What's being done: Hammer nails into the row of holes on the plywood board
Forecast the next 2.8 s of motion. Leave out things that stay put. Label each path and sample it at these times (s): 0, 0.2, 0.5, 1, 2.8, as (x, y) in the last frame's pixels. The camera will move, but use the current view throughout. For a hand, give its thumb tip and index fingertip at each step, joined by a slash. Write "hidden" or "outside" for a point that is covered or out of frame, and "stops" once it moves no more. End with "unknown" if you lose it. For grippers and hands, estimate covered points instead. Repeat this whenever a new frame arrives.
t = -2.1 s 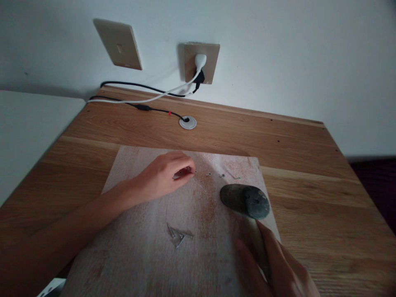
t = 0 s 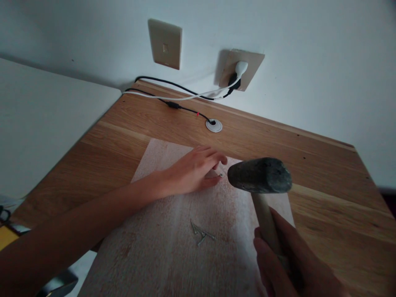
left hand: (218, 176)/(223, 169) (216, 176)/(215, 174) (216, 176)/(214, 175) stops

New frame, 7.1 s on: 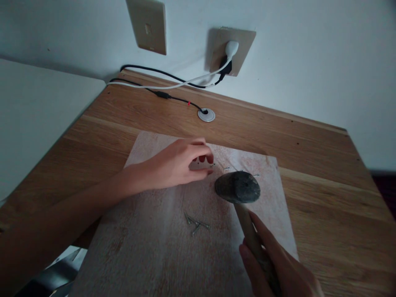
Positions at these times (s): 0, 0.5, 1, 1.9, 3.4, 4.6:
black rubber mallet with wooden handle: hidden hidden (235, 220) (240, 221) (220, 166) (221, 172)
small steel nail: hidden hidden (184, 202) (197, 161) stops
left hand: (208, 171)/(209, 168) (192, 224)/(180, 235) (181, 198)/(175, 208) (195, 162)/(198, 164) (190, 163)/(193, 167) (193, 166)/(195, 168)

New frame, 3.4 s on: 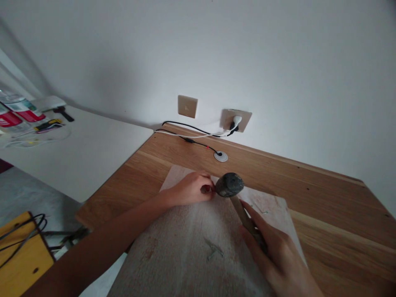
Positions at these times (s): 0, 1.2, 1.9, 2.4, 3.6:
right hand: (242, 226)/(235, 202) (244, 236)/(236, 208) stops

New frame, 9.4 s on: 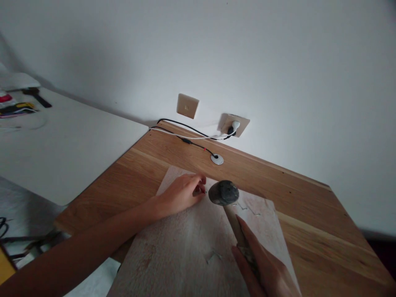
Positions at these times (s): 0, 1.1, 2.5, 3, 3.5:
left hand: (201, 194)/(204, 186) (201, 195)/(207, 186) (201, 194)/(212, 181) stops
right hand: (239, 248)/(237, 216) (244, 253)/(240, 225) (236, 245)/(234, 218) unknown

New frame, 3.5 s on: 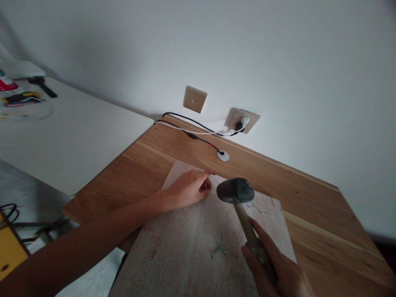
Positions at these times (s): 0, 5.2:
left hand: (205, 190)/(217, 178) (201, 185)/(207, 184)

